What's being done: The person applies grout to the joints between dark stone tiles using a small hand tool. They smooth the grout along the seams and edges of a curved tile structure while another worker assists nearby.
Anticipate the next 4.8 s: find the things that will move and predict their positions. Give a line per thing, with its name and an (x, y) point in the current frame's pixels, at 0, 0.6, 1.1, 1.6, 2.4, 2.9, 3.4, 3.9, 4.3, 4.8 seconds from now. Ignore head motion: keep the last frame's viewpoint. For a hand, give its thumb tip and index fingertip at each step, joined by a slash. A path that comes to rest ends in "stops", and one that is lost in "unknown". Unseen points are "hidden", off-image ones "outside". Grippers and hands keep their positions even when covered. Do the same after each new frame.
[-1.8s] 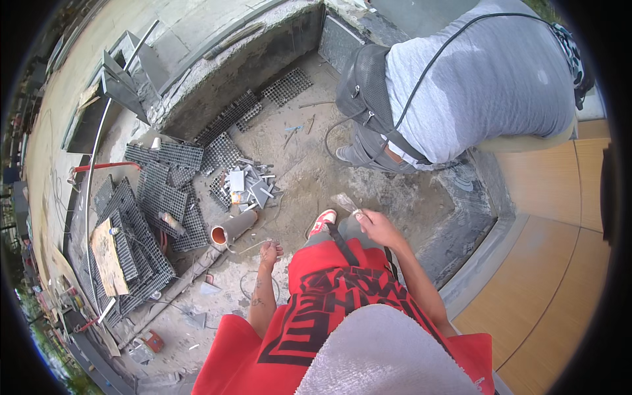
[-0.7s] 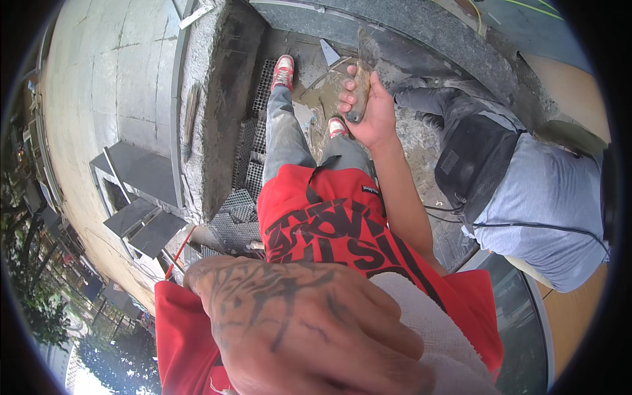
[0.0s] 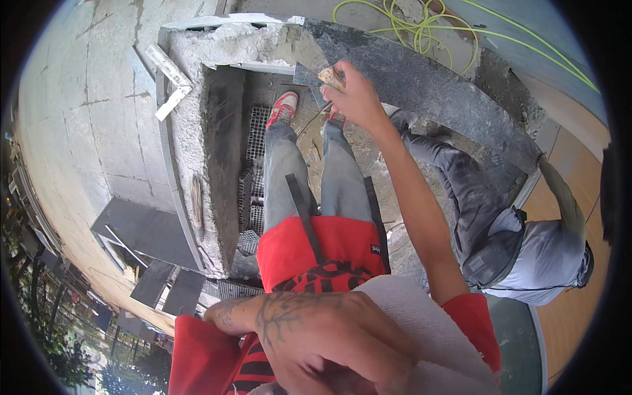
wooden-handled putty knife: (322, 69) (309, 39) (329, 26) (320, 18) (330, 24) (318, 29) (322, 39) (308, 23) (332, 25) (331, 24)
left hand: outside (213, 121)/(202, 110) stops
right hand: (324, 91)/(330, 81) (328, 38)/(300, 34) (351, 25)/(324, 26) (342, 10)/(313, 17) (348, 19)/(325, 21) (344, 28)/(313, 26) (343, 31)/(316, 37) (334, 18)/(305, 25) (357, 26)/(324, 23) (355, 23)/(324, 21)

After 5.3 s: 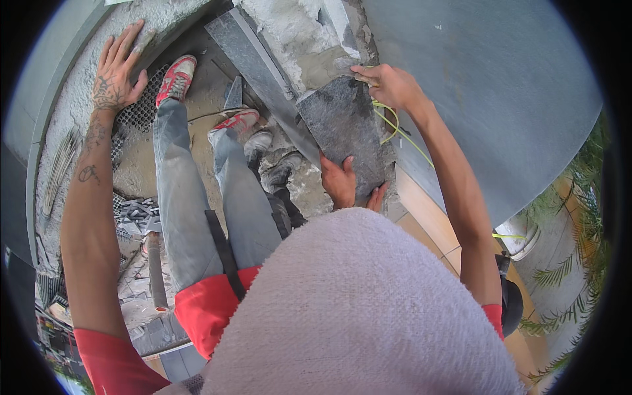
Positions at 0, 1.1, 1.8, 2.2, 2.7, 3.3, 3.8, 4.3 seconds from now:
wooden-handled putty knife: (357, 75) (348, 80) (339, 75) (332, 92) (350, 71) (346, 77) (359, 78) (356, 76)
right hand: (377, 91)/(354, 68) (369, 95)/(346, 75) (369, 99)/(342, 71) (355, 102)/(332, 87) (378, 95)/(348, 67) (369, 95)/(343, 73) (379, 90)/(355, 70) (374, 94)/(353, 68)

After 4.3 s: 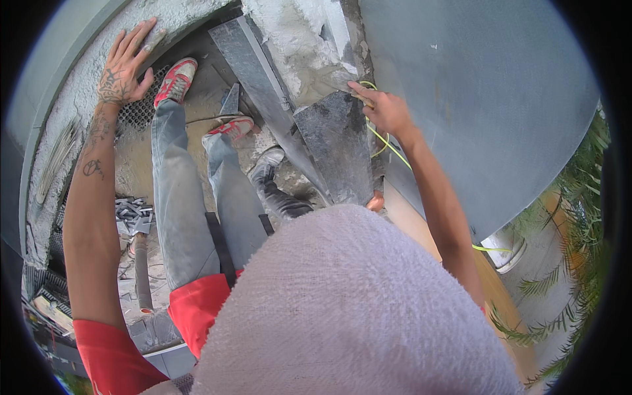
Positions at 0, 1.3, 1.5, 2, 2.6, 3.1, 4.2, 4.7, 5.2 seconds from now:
wooden-handled putty knife: (353, 91) (350, 111) (355, 138) (360, 93) (365, 94) (354, 93) (344, 100) (332, 95) (335, 106)
right hand: (369, 109)/(351, 83) (364, 125)/(354, 116) (365, 143)/(353, 140) (370, 108)/(360, 88) (380, 110)/(368, 92) (365, 107)/(353, 86) (366, 118)/(345, 92) (361, 112)/(337, 89) (361, 126)/(336, 102)

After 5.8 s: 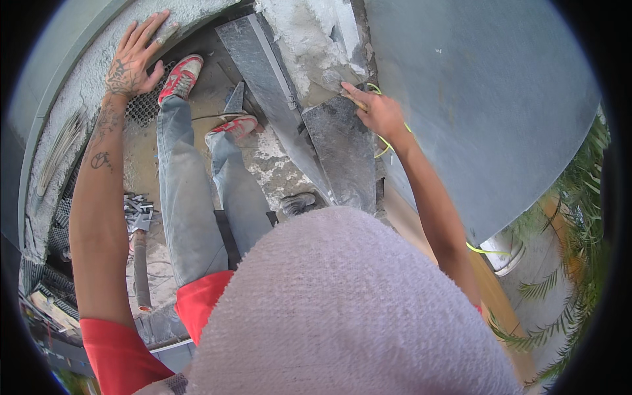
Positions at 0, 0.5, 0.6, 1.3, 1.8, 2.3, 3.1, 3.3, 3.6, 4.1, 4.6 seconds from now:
wooden-handled putty knife: (344, 91) (350, 104) (355, 106) (360, 92) (366, 91) (370, 93) (362, 92) (371, 97) (366, 87) (382, 97) (366, 88)
right hand: (362, 112)/(345, 84) (370, 127)/(353, 98) (376, 129)/(356, 100) (378, 113)/(362, 88) (389, 112)/(368, 87) (392, 112)/(374, 90) (379, 111)/(362, 84) (391, 117)/(372, 92) (394, 105)/(369, 84) (404, 112)/(384, 90) (382, 108)/(370, 83)

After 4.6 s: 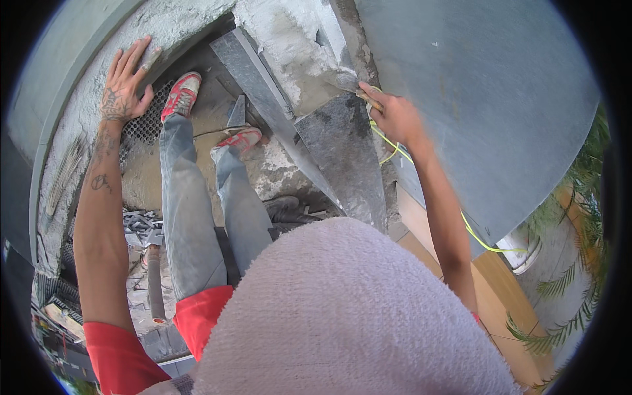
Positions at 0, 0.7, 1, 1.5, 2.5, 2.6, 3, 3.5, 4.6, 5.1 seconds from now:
wooden-handled putty knife: (359, 91) (334, 88) (323, 98) (326, 97) (303, 108) (298, 111) (277, 121) (307, 103) (270, 127) (316, 95)
left hand: (145, 85)/(154, 54) (147, 89)/(158, 52) (154, 96)/(166, 59) stops
right hand: (378, 110)/(363, 85) (312, 93)/(336, 96) (303, 97)/(311, 106) (312, 93)/(319, 105) (288, 103)/(295, 112) (281, 106)/(286, 114) (260, 119)/(267, 125) (291, 104)/(290, 107) (252, 126)/(258, 131) (303, 92)/(303, 99)

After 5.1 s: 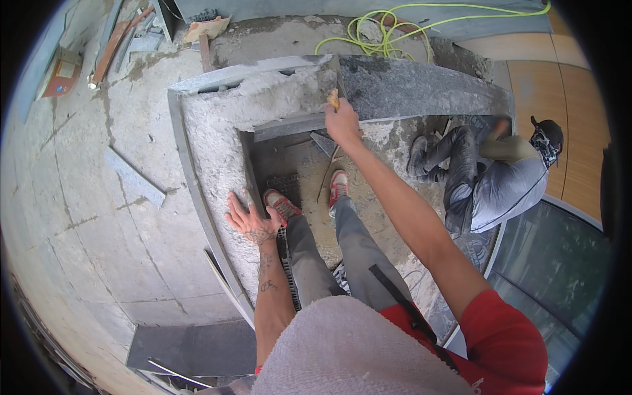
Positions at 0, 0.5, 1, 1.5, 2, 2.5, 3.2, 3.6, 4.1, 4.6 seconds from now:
wooden-handled putty knife: (334, 93) (337, 87) (343, 129) (340, 87) (350, 118) (355, 71) (348, 45) (357, 44) (351, 55) (342, 52)
right hand: (326, 102)/(334, 103) (330, 98)/(338, 100) (336, 138)/(342, 136) (335, 99)/(342, 100) (345, 129)/(350, 130) (365, 75)/(370, 75) (339, 48)/(358, 41) (351, 34)/(371, 24) (341, 52)/(363, 48) (337, 45)/(358, 33)

